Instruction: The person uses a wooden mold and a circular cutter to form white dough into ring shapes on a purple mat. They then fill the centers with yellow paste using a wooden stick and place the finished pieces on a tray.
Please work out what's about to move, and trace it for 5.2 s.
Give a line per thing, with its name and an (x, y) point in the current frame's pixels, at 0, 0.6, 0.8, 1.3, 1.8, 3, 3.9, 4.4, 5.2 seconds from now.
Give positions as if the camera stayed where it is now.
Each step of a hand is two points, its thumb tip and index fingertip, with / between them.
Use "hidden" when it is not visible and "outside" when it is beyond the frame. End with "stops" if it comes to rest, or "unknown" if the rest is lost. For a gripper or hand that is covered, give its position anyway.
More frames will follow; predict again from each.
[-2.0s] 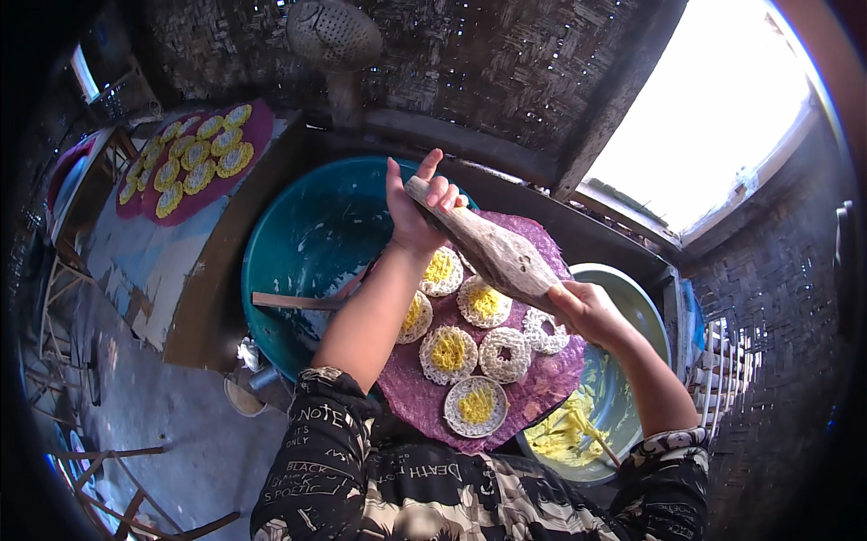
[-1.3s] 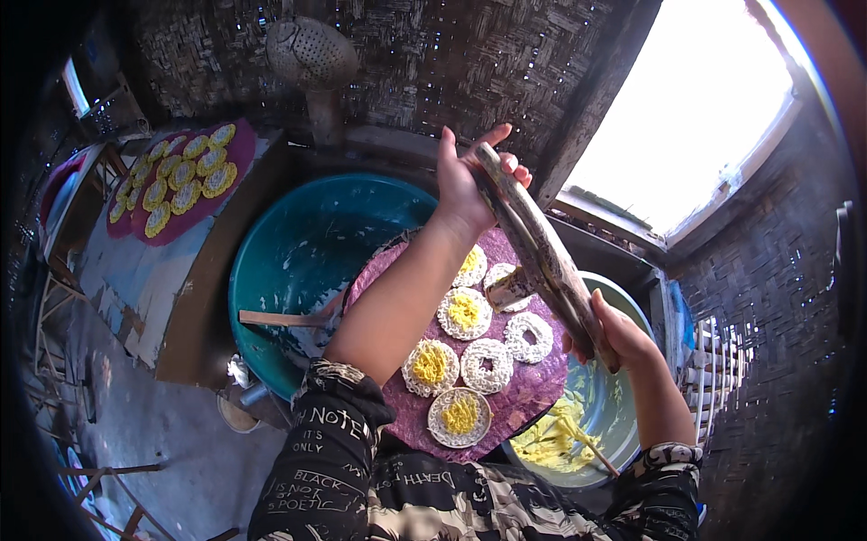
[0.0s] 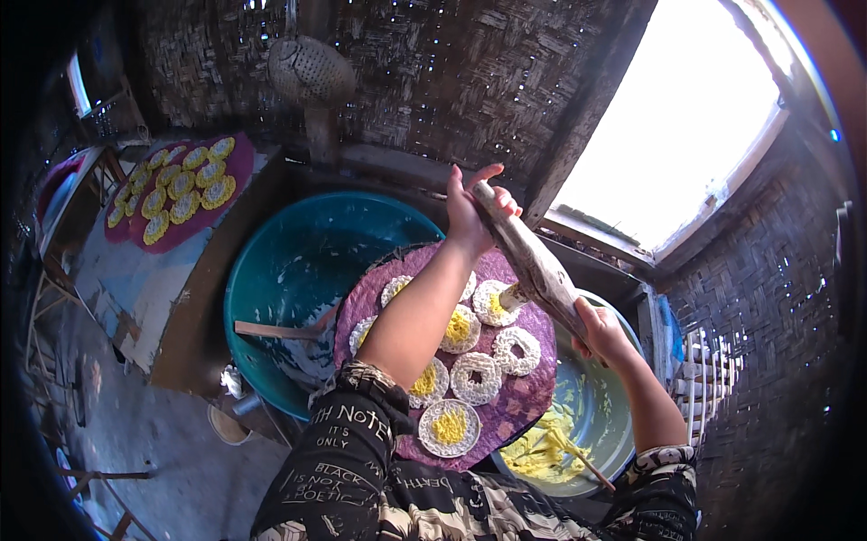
wooden dough press with plunger: (538, 270) (532, 270) (547, 266) (587, 265) (562, 457) (327, 378) (273, 366) (260, 359) (249, 381)
wooden spatula for yellow paste: (583, 460) (583, 460) (583, 460) (583, 460) hidden (623, 456) (596, 460) (599, 447) (575, 390)
left hand: (445, 166)/(499, 165) (501, 257)/(505, 272) (517, 288)/(503, 275) (594, 292)/(578, 271) (486, 441)/(488, 418) (222, 411)/(212, 339) (184, 385)/(178, 328) (161, 392)/(163, 336) (165, 404)/(151, 360)
right hand: (575, 301)/(570, 330) (571, 309)/(560, 331) (576, 309)/(563, 333) (595, 331)/(583, 328) (570, 506)/(629, 477) (609, 460)/(611, 457) (556, 466)/(567, 469) (570, 448)/(575, 449) (564, 406)/(565, 406)

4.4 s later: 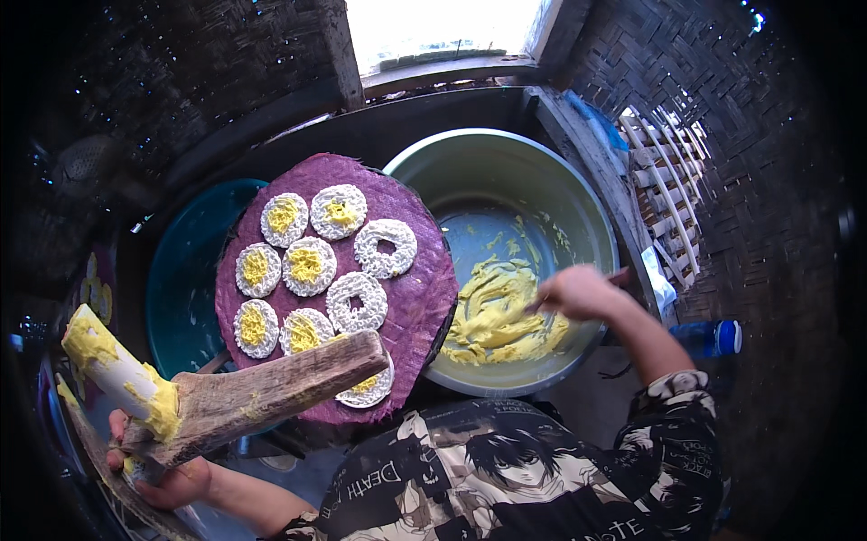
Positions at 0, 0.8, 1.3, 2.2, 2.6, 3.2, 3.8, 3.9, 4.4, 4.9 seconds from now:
wooden dough press with plunger: (176, 417) (189, 437) (192, 448) (186, 455) (201, 475) (236, 505) (294, 466) (285, 453) (261, 441) (265, 459)
wooden spatula for yellow paste: (569, 296) (514, 238) (545, 224) (551, 252) (555, 280) (565, 400) outside outside outside outside
left hand: (140, 491)/(114, 454) (152, 497)/(129, 474) (153, 508)/(129, 479) (155, 513)/(132, 497) (173, 539)/(143, 512) (295, 524)/(264, 492) (287, 457)/(270, 415) (279, 445)/(265, 402) (268, 446)/(225, 405) (262, 455)/(229, 407)
right hand: (541, 309)/(549, 306) (518, 260)/(520, 259) (552, 246)/(549, 248) (545, 273)/(544, 276) (544, 291)/(543, 288) (560, 339)/(540, 362) outside outside outside/(448, 519) outside

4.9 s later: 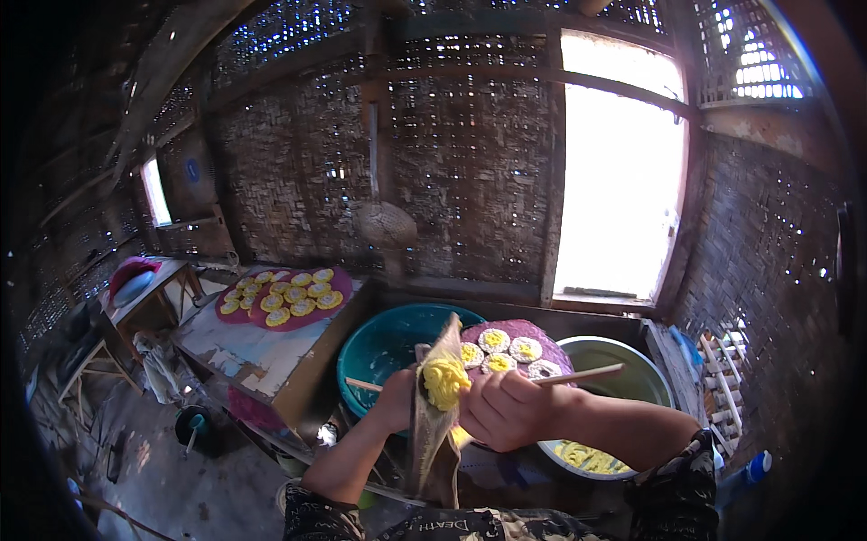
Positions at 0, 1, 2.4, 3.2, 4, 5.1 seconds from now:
wooden dough press with plunger: (436, 413) (432, 361) (502, 301) (506, 299) (535, 325) (555, 306)
wooden spatula for yellow paste: (531, 384) (524, 319) (569, 324) hidden (613, 467) (613, 467)
left hand: (448, 402)/(446, 374) (437, 365)/(430, 328) (481, 265)/(506, 272) (518, 304)/(517, 287) (520, 352)/(523, 331) (500, 246)/(528, 242)
right hand: (478, 396)/(489, 397) (486, 334)/(508, 332) (567, 328)/(580, 325) (609, 396)/(603, 387) (545, 357)/(549, 293) (602, 308)/(571, 342)

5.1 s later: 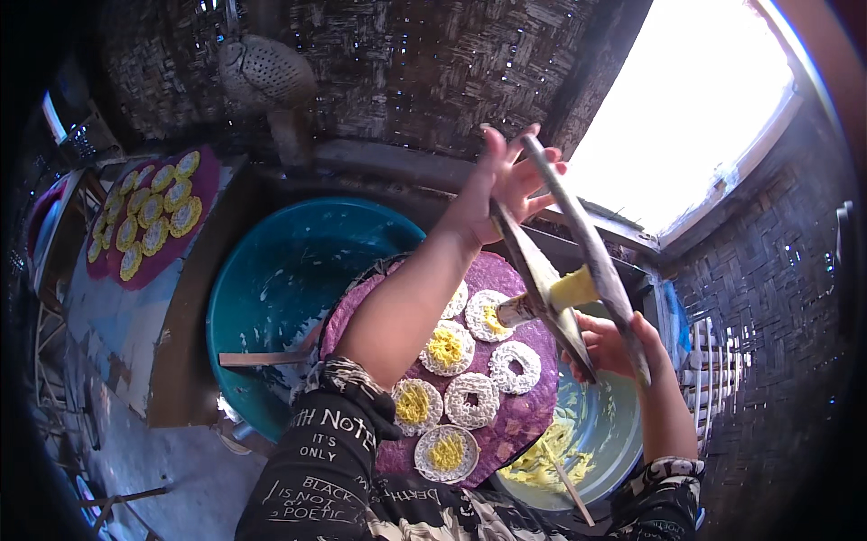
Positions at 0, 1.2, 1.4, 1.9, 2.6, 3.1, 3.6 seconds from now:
wooden dough press with plunger: (569, 277) (573, 328) (562, 332) (569, 328) (515, 356) (628, 447) (525, 517)
left hand: (486, 125)/(539, 125) (486, 187)/(531, 189) (480, 200)/(516, 206) (463, 162)/(538, 159) (416, 226)/(473, 221) (476, 375)/(452, 248) (451, 478)/(437, 421)
right hand: (644, 313)/(568, 321) (630, 379)/(582, 377) (617, 376)/(581, 385) (628, 371)/(575, 373) (570, 398)/(542, 408) (609, 540)/(583, 464) outside/(529, 540)

